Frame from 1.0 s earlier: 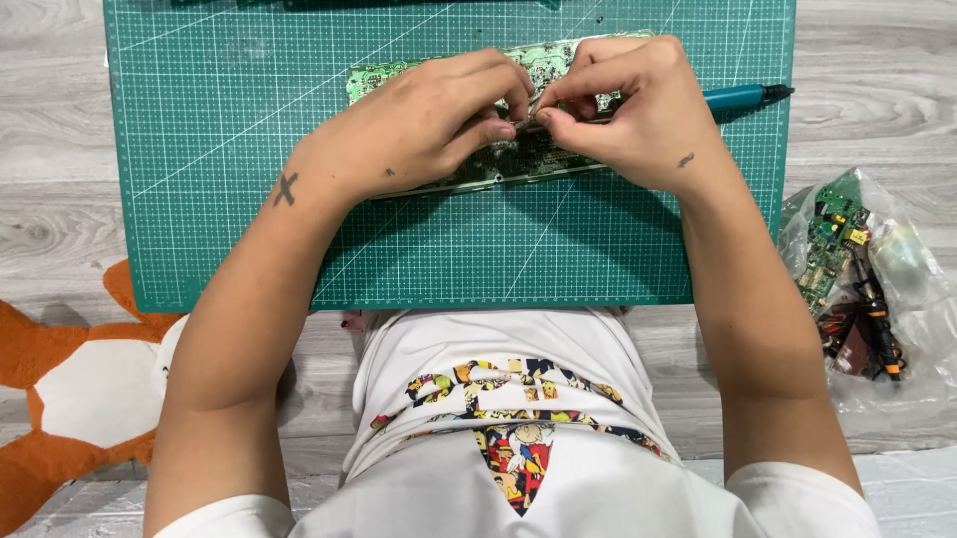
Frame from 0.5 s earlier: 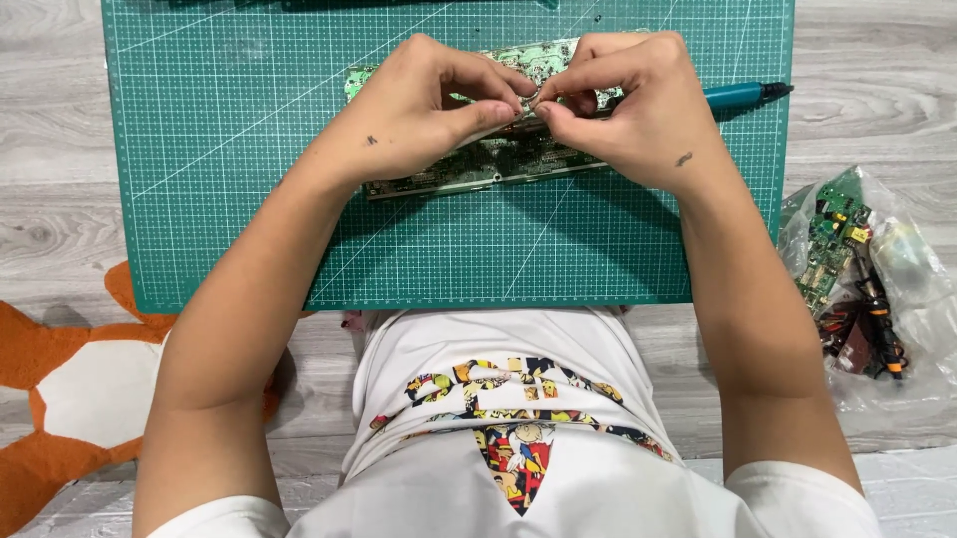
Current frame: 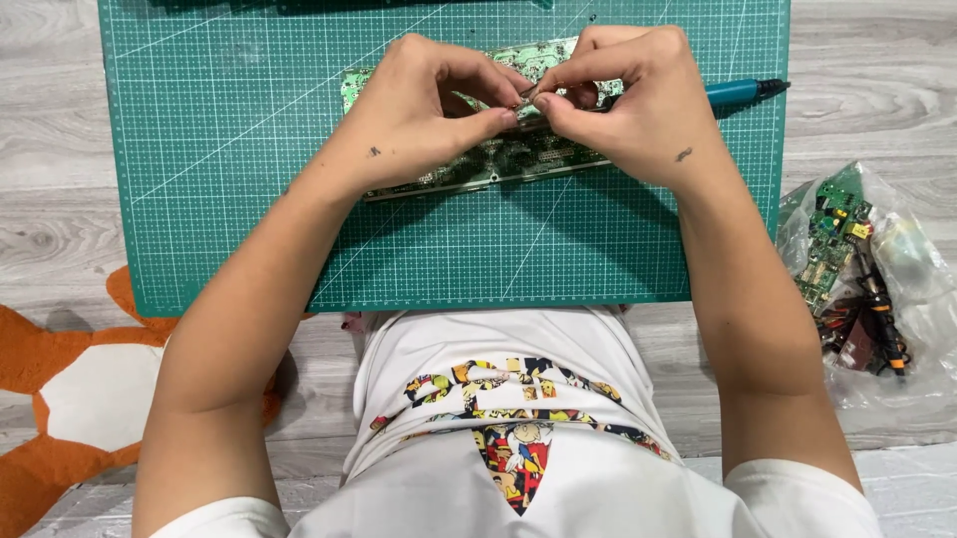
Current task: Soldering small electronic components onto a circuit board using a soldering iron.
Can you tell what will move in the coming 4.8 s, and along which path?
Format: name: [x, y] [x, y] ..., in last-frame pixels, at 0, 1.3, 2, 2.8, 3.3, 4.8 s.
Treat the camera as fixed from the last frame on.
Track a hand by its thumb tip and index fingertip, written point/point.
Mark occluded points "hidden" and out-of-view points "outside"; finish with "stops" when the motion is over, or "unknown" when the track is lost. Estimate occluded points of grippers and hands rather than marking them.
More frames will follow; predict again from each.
thin copper wire: [531, 96] [544, 68] [559, 73] [558, 83] [558, 83] [559, 65]
left hand: [510, 122]/[514, 114] [510, 98]/[522, 74] [514, 97]/[512, 88] [517, 106]/[515, 85] [523, 105]/[513, 91] [524, 85]/[530, 77]
right hand: [539, 101]/[539, 89] [560, 83]/[547, 63] [551, 93]/[550, 63] [542, 107]/[538, 75] [539, 106]/[539, 89] [543, 86]/[550, 78]

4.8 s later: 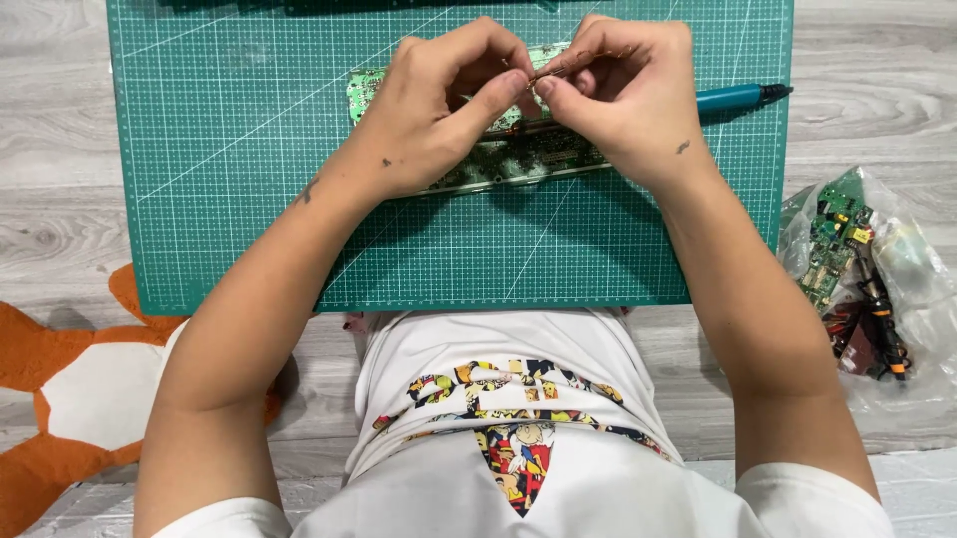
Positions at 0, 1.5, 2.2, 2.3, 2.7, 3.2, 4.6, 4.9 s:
metal tweezers: hidden hidden [467, 99] [470, 101] [467, 96] [441, 78] hidden hidden
thin copper wire: [555, 69] [547, 99] [544, 83] [543, 85] [535, 85] [519, 65] [534, 59] [533, 52]
left hand: [521, 90]/[526, 81] [512, 113]/[484, 130] [513, 98]/[510, 93] [512, 97]/[511, 89] [503, 97]/[510, 82] [482, 81]/[490, 79] [487, 69]/[502, 79] [486, 62]/[503, 78]
right hand: [540, 90]/[547, 82] [541, 112]/[549, 97] [553, 92]/[550, 78] [552, 93]/[547, 77] [546, 96]/[541, 79] [557, 63]/[586, 19] [581, 59]/[592, 68] [584, 53]/[590, 59]

